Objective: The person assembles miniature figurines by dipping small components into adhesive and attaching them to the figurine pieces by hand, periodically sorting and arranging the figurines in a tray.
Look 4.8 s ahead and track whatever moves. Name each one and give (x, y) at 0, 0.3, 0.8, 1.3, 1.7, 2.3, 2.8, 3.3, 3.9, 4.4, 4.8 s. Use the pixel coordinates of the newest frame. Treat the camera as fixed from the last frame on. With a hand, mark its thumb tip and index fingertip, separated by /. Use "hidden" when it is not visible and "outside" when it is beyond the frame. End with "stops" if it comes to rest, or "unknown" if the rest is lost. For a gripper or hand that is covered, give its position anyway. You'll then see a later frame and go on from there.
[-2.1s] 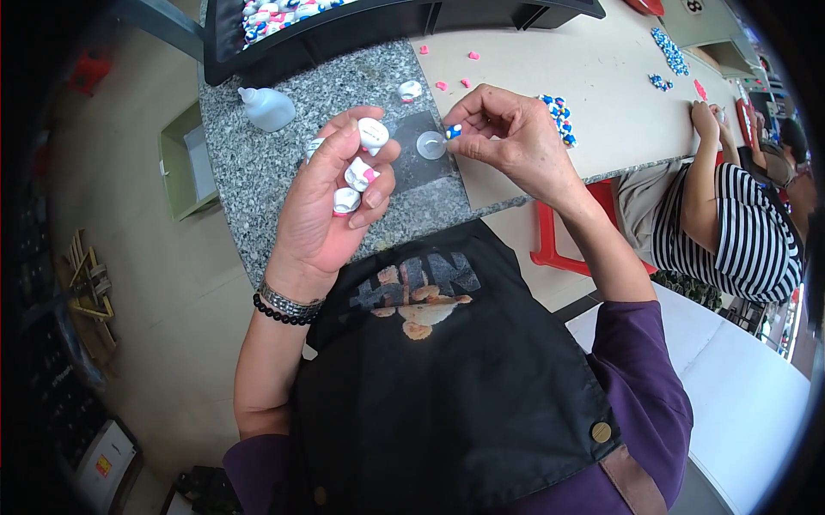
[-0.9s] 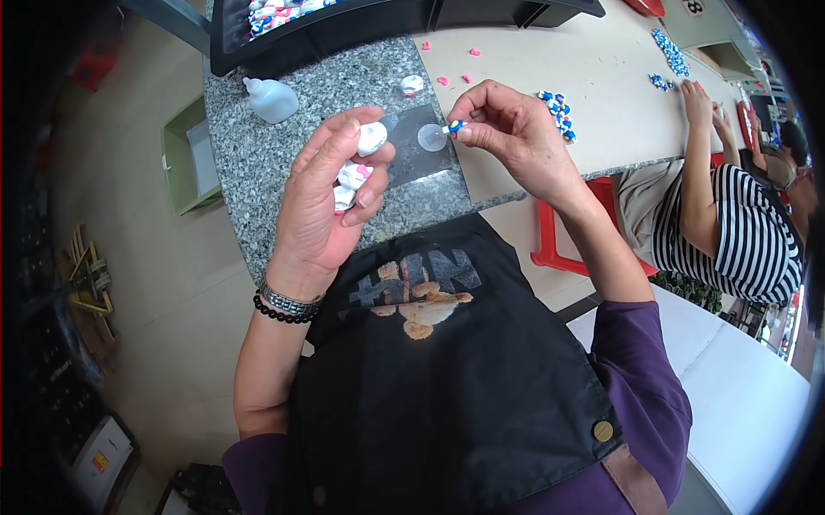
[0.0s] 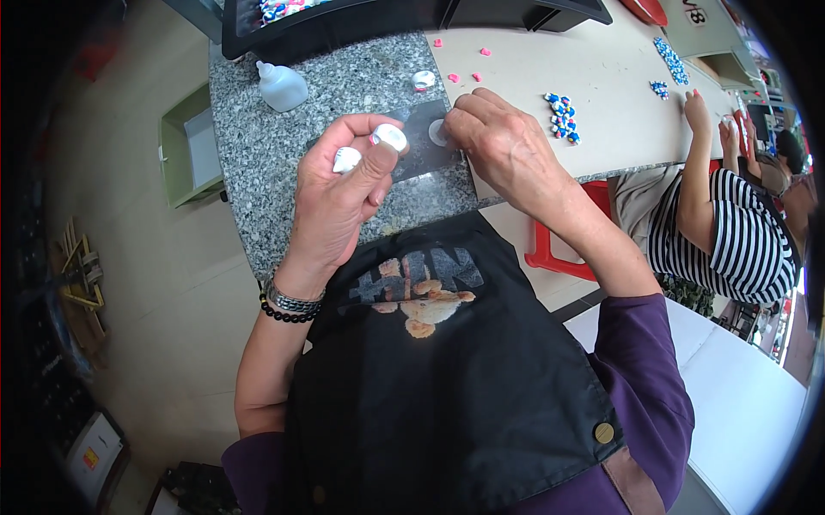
translucent glue squeeze bottle: (282, 86) (282, 86) (282, 86) (282, 86) (289, 84) (505, 117) (485, 126) (482, 124) (500, 105) (312, 75) (308, 87)
small blue figurine body: (451, 123) (449, 120) (438, 144) (263, 83) (235, 132) (258, 2) hidden hidden hidden hidden hidden
white and pink figurine head: (389, 138) (403, 141) (421, 146) (257, 96) (228, 149) (245, 12) hidden hidden hidden hidden hidden
handful of white and pink figurine heads: (347, 161) (366, 161) (390, 165) (219, 138) (204, 189) (220, 35) (209, 18) (200, 5) (242, 150) (283, 190) (324, 203)
white and pink figurine head: hidden hidden hidden hidden hidden hidden hidden hidden (230, 111) (278, 143) (329, 157)
left hand: (392, 139)/(394, 129) (416, 152)/(403, 138) (440, 164)/(415, 144) (270, 103)/(262, 86) (225, 149)/(230, 105) (269, 9)/(261, 0) outside outside (214, 111)/(252, 92) (247, 138)/(295, 111) (304, 147)/(341, 130)
right hand: (461, 137)/(458, 127) (452, 120)/(449, 116) (440, 150)/(452, 141) (337, 90)/(328, 34) (289, 104)/(291, 70) (509, 132)/(497, 94) (507, 121)/(490, 108) (503, 119)/(485, 110) (495, 124)/(482, 90) (320, 89)/(303, 56) (435, 30)/(417, 10)

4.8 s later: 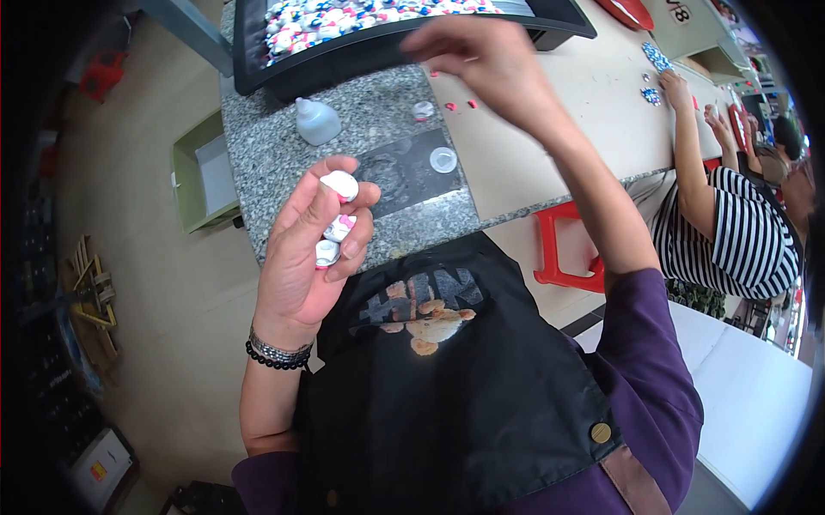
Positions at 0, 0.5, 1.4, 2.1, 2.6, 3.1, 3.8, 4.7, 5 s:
handful of white and pink figurine heads: (336, 229) (389, 219) (413, 218) (390, 231) (390, 210) (391, 188) (353, 129) (389, 190) (376, 164)
white and pink figurine head: (339, 187) (400, 184) (423, 172) (405, 186) (409, 164) (427, 165) outside hidden hidden
small blue figurine body: hidden hidden (541, 134) (447, 156) (451, 137) (441, 160) outside hidden hidden
left hand: (316, 179)/(349, 162) (380, 163)/(407, 169) (390, 154)/(442, 163) (393, 179)/(414, 172) (406, 163)/(414, 156) (427, 169)/(427, 163) (401, 89)/(388, 68) (388, 147)/(420, 130) (384, 106)/(396, 129)
right hand: (430, 62)/(413, 44) (529, 81)/(527, 79) (544, 137)/(545, 131) (457, 155)/(454, 145) (456, 136)/(453, 127) (443, 161)/(443, 151) outside (434, 108)/(413, 93) (544, 88)/(541, 83)

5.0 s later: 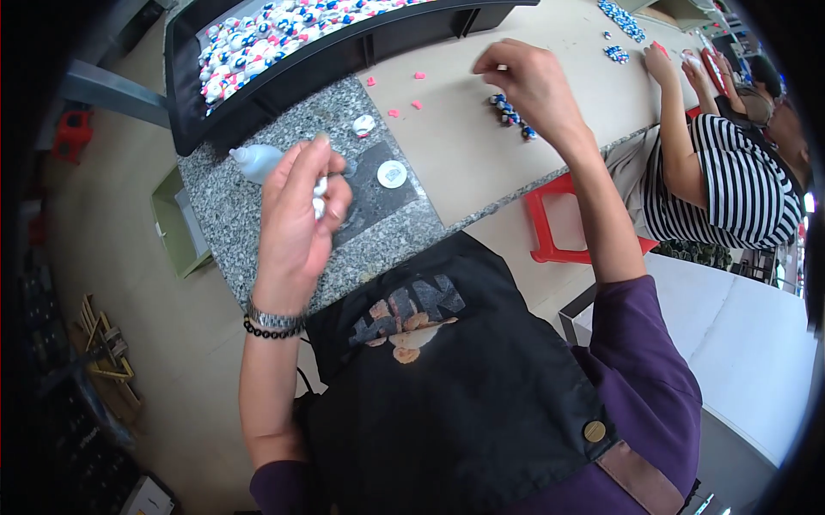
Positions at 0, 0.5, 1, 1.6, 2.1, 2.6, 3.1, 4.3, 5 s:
handful of white and pink figurine heads: (320, 197) (319, 196) (319, 195) (317, 250) (337, 260) (340, 240) (345, 219) hidden (302, 265)
white and pink figurine head: (363, 125) (359, 122) (334, 141) (324, 202) (344, 212) (352, 190) (372, 194) hidden hidden
small blue figurine body: hidden (527, 131) (497, 116) (404, 155) (401, 154) (398, 153) (387, 191) hidden hidden
left hand: (313, 137)/(333, 155) (370, 126)/(347, 121) (309, 132)/(346, 124) (303, 194)/(341, 171) (333, 211)/(355, 197) (351, 192)/(361, 182) (386, 202)/(367, 198) (209, 106)/(192, 120) (275, 227)/(308, 207)
right hand: (488, 70)/(484, 66) (524, 138)/(536, 126) (507, 112)/(487, 104) (407, 159)/(398, 147) (410, 160)/(400, 157) (404, 156)/(400, 145) (394, 187)/(389, 176) (509, 124)/(516, 116) (420, 156)/(409, 145)

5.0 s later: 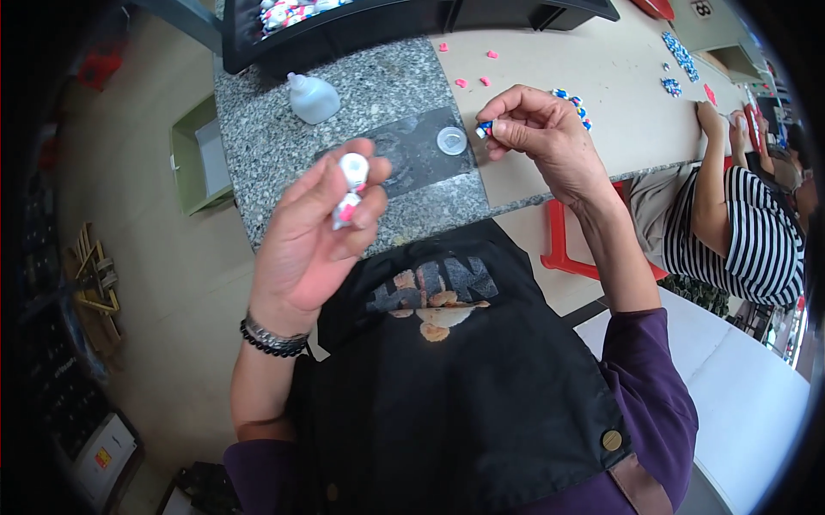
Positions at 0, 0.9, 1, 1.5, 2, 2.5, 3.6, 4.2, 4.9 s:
handful of white and pink figurine heads: (347, 209) (376, 211) (386, 202) (425, 190) hidden hidden (381, 133) (389, 176) (417, 142)
white and pink figurine head: (353, 169) (395, 159) (400, 151) (442, 142) (447, 135) outside hidden hidden hidden
small blue figurine body: (485, 129) (462, 140) (470, 125) (464, 137) (467, 139) hidden hidden hidden hidden
small blue figurine body: hidden hidden hidden hidden hidden hidden (526, 112) (466, 136) (478, 117)
left hand: (327, 161)/(367, 149) (380, 153)/(404, 146) (392, 149)/(414, 143) (431, 134)/(447, 146) (458, 141)/(451, 142) outside (357, 126)/(400, 115) (382, 158)/(396, 162) (411, 137)/(423, 126)
right hand: (489, 130)/(480, 116) (473, 138)/(463, 126) (475, 130)/(468, 113) (471, 140)/(471, 125) (466, 143)/(474, 132) (600, 102)/(602, 96) (534, 99)/(512, 99) (472, 138)/(472, 123) (478, 125)/(479, 113)

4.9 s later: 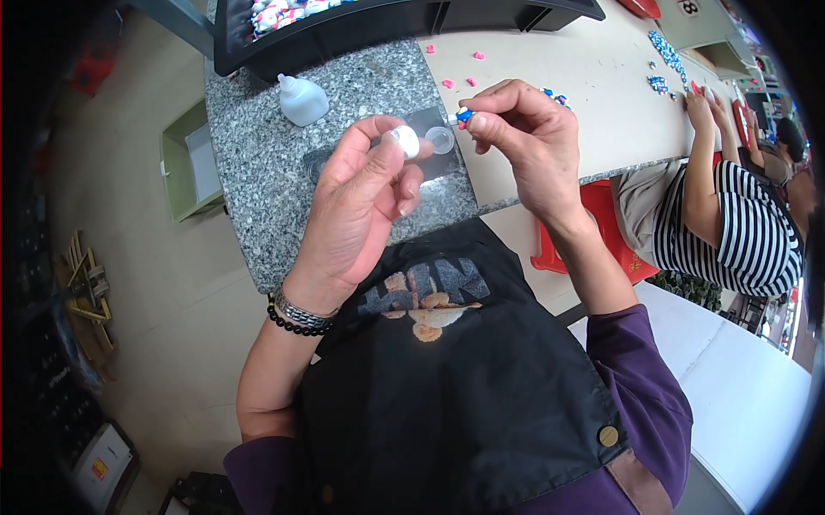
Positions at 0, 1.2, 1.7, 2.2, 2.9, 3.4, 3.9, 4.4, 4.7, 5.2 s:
handful of white and pink figurine heads: (404, 142) outside hidden hidden hidden hidden hidden hidden hidden hidden
small blue figurine body: (464, 116) outside hidden hidden hidden hidden hidden hidden hidden hidden
handful of white and pink figurine heads: hidden hidden hidden hidden hidden hidden outside (390, 93) (413, 153) (394, 214)
white and pink figurine head: hidden hidden hidden hidden hidden hidden hidden hidden (415, 71) (405, 158)
left hand: (398, 136)/(409, 126) outside (248, 21)/(240, 14) outside (478, 117)/(488, 98) (479, 136)/(489, 116) (501, 106)/(499, 90) (352, 56)/(419, 26) (377, 86)/(417, 78) (368, 139)/(419, 154)
right hand: (464, 124)/(465, 112) (598, 52)/(596, 30) (552, 104)/(557, 81) outside outside outside outside (391, 105)/(379, 65) (412, 110)/(398, 59) (504, 104)/(499, 82)

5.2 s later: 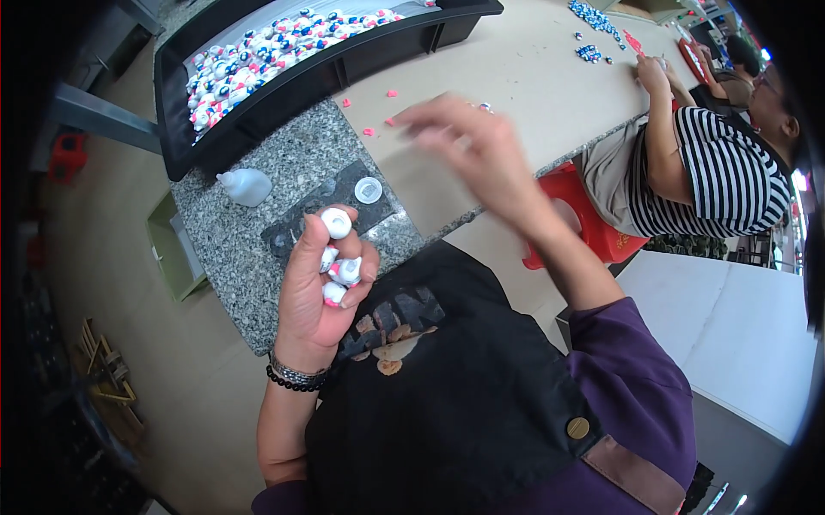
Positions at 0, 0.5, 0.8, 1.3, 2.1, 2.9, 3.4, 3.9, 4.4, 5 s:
handful of white and pink figurine heads: (338, 274) (343, 262) (339, 267) (333, 275) (334, 248) hidden hidden (225, 235) (285, 271) (299, 268)
white and pink figurine head: (335, 223) (345, 203) (341, 211) (328, 221) (344, 209) (185, 102) hidden hidden hidden hidden
small blue figurine body: hidden hidden (414, 153) (394, 169) (359, 199) (196, 99) hidden hidden hidden hidden
small blue figurine body: hidden hidden hidden hidden hidden hidden (490, 121) (450, 115) (394, 150) (387, 172)
left hand: (299, 216)/(348, 215) (322, 208)/(353, 189) (311, 210)/(347, 196) (307, 219)/(333, 204) (350, 216)/(348, 202) (188, 96)/(177, 96) (193, 132)/(182, 122) (215, 199)/(225, 166) (272, 231)/(295, 208) (268, 228)/(308, 201)
right hand: (413, 144)/(403, 124) (473, 110)/(466, 106) (415, 151)/(408, 147) (390, 184)/(378, 176) (365, 198)/(362, 188) (503, 100)/(502, 86) (487, 126)/(492, 113) (448, 117)/(441, 110) (399, 146)/(383, 136) (390, 173)/(384, 164)

